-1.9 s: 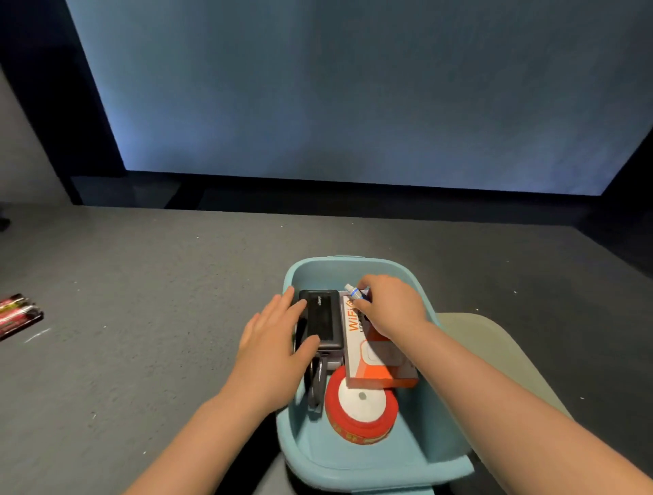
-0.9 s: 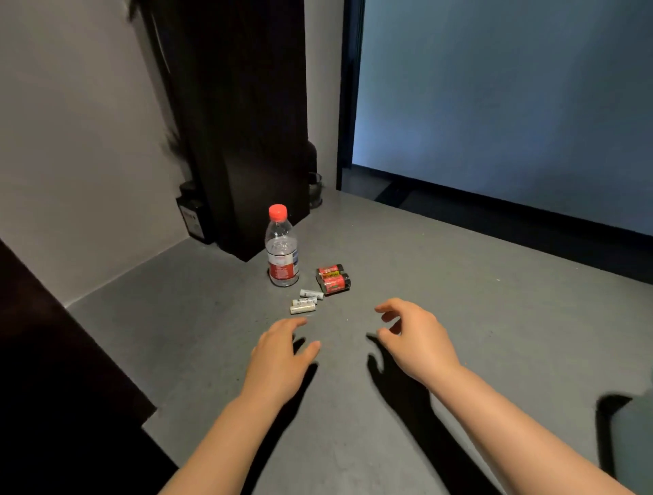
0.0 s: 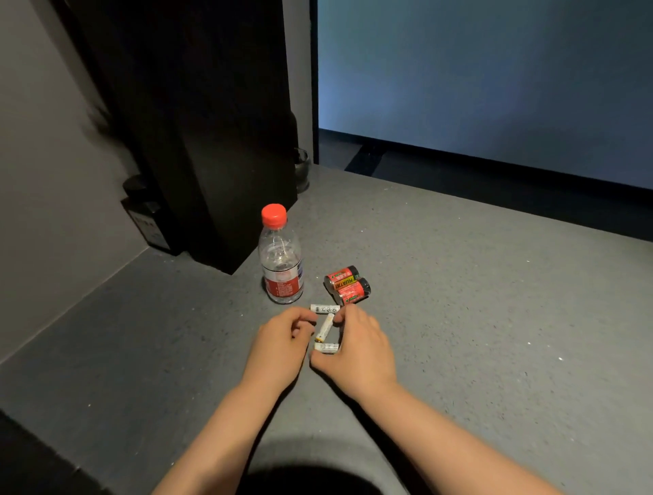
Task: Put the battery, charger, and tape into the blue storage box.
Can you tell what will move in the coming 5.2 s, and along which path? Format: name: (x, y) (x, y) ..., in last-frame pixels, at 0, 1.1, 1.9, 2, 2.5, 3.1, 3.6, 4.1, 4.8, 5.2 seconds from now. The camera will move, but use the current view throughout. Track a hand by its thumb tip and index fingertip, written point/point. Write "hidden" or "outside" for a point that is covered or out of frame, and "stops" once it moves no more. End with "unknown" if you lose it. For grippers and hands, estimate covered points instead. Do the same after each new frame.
small white battery: (324, 328) (363, 346) outside outside outside outside outside outside stops
small white battery: (326, 348) (400, 359) outside outside outside hidden hidden outside hidden hidden
left hand: (303, 328)/(318, 319) (374, 371)/(375, 325) outside outside outside outside outside outside (429, 390)/(429, 368) (326, 329)/(327, 303)
right hand: (314, 350)/(334, 325) (383, 380)/(392, 337) outside outside outside outside outside outside (529, 447)/(523, 414) (346, 305)/(346, 280)

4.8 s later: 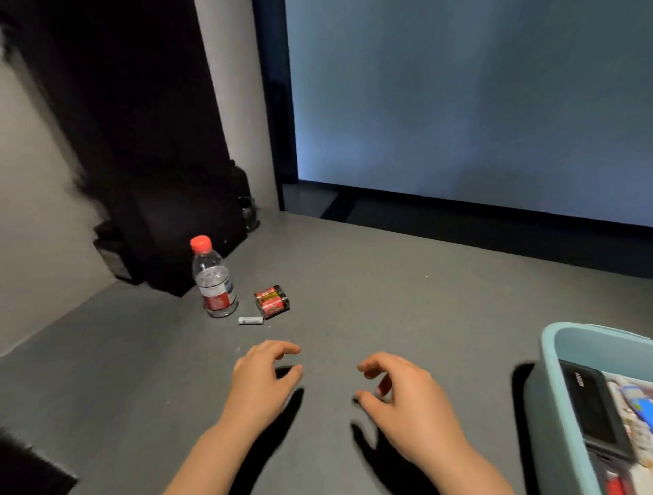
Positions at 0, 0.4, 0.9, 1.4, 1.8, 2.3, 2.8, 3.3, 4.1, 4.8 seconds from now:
small white battery: (250, 320) (250, 320) (258, 324) (297, 325) (505, 363) (601, 380) (591, 374) outside hidden hidden
red and black battery two-pack: (271, 301) (271, 301) (285, 307) (346, 310) (609, 417) outside (607, 370) (597, 372) stops
left hand: (302, 365)/(304, 349) (243, 331)/(247, 312) (258, 329)/(262, 319) (297, 331)/(303, 325) (498, 373)/(515, 370) (594, 389)/(613, 386) (590, 384)/(605, 376) outside (591, 422)/(604, 403) (238, 396)/(226, 372)
right hand: (355, 392)/(355, 371) (261, 312)/(265, 294) (279, 322)/(289, 296) (340, 330)/(356, 302) (596, 447)/(621, 394) outside (612, 383)/(617, 357) outside (627, 404)/(639, 403) (295, 343)/(289, 327)

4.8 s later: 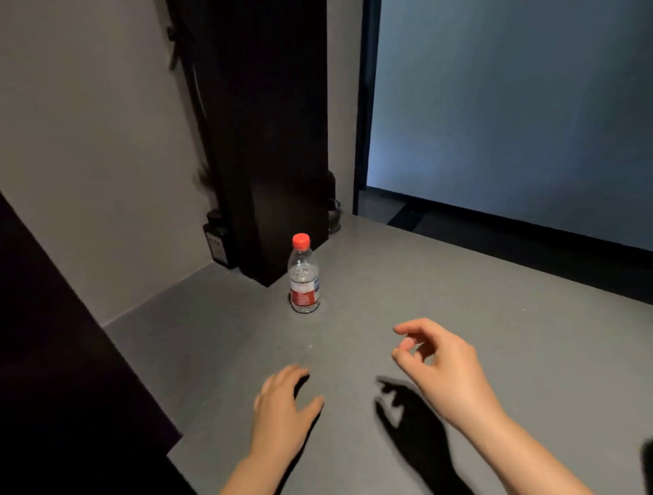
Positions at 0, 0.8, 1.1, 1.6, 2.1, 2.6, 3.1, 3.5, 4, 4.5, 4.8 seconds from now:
water bottle with red cap: (303, 276) (340, 301) (522, 362) outside outside outside stops
left hand: (321, 395)/(310, 369) (316, 375)/(313, 349) (426, 424)/(435, 401) outside outside outside outside outside outside outside outside
right hand: (396, 357)/(392, 339) (328, 298)/(354, 284) (528, 372)/(576, 343) outside outside outside outside outside outside outside outside

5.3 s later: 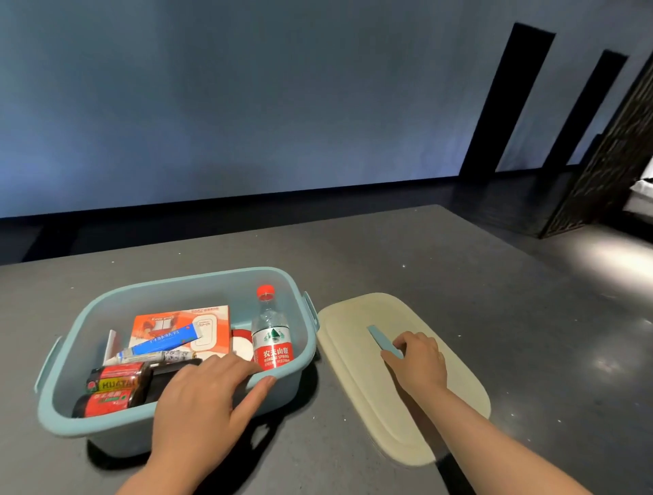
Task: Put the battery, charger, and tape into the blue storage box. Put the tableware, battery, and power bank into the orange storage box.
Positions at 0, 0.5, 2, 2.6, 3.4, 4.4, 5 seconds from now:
blue storage box: (179, 355) (198, 420) stops
cream lid with blue handle: (398, 373) (399, 296) (190, 340) (191, 339) (210, 331) (200, 333) (200, 333)
left hand: (269, 378)/(257, 383) (234, 369)/(242, 363) (233, 337)/(238, 304) (233, 336)/(237, 305) (107, 366)/(88, 365) (134, 369)/(129, 345) outside
right hand: (386, 346)/(394, 341) (388, 281)/(394, 272) (273, 316)/(306, 307) (275, 316)/(301, 294) (116, 357)/(113, 323) (155, 356)/(147, 340) outside

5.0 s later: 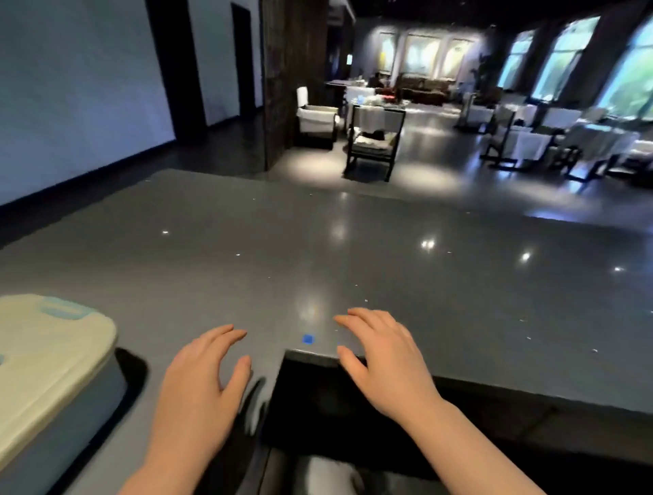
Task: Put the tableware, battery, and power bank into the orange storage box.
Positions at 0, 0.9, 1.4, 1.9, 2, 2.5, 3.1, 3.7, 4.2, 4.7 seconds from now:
left hand: (247, 362)/(246, 335) outside outside outside outside outside outside unknown
right hand: (337, 345)/(333, 314) outside outside outside outside outside unknown

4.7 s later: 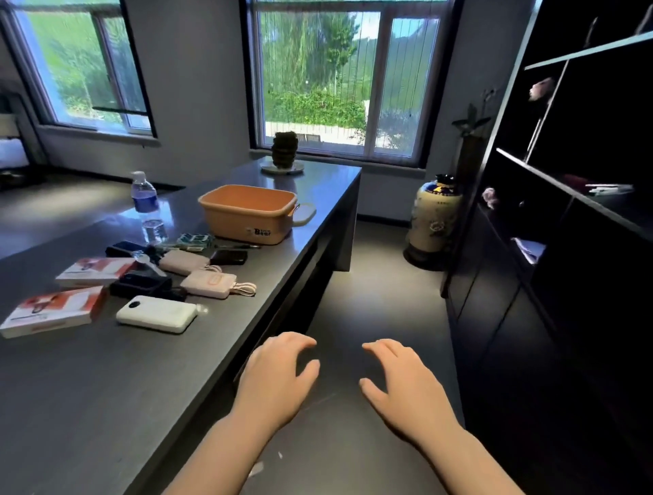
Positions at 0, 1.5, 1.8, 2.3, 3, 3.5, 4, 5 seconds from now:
small black power bank: (230, 257) (230, 257) (230, 258) (230, 259) (229, 270) (216, 216) (227, 191) (233, 194)
black pen: (241, 246) (241, 246) (241, 246) (241, 246) (225, 247) (233, 179) (235, 216) hidden
left hand: (318, 356)/(319, 334) (237, 239)/(227, 235) (250, 248)/(220, 246) (241, 245)/(222, 246) (243, 267)/(221, 260) (230, 210)/(209, 198) (241, 187)/(223, 175) (242, 185)/(224, 177)
right hand: (360, 372)/(360, 334) (252, 213)/(242, 203) (253, 219)/(238, 204) (249, 234)/(229, 229) (235, 246)/(220, 243) (239, 183)/(230, 174) (244, 217)/(236, 214) (245, 199)/(231, 190)

